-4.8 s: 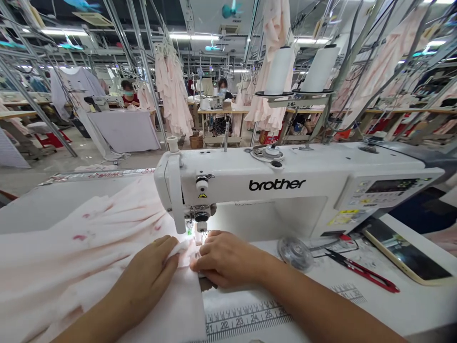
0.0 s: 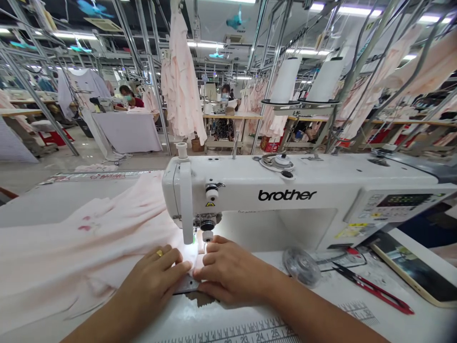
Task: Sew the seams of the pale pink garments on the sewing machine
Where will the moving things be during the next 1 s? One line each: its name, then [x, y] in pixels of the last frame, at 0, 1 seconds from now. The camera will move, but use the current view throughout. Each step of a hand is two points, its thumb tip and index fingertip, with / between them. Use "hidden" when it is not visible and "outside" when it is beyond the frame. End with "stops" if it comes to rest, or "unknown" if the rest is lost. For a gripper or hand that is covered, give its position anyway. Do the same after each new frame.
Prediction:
left hand: [182, 268]/[189, 272] [178, 277]/[197, 274]

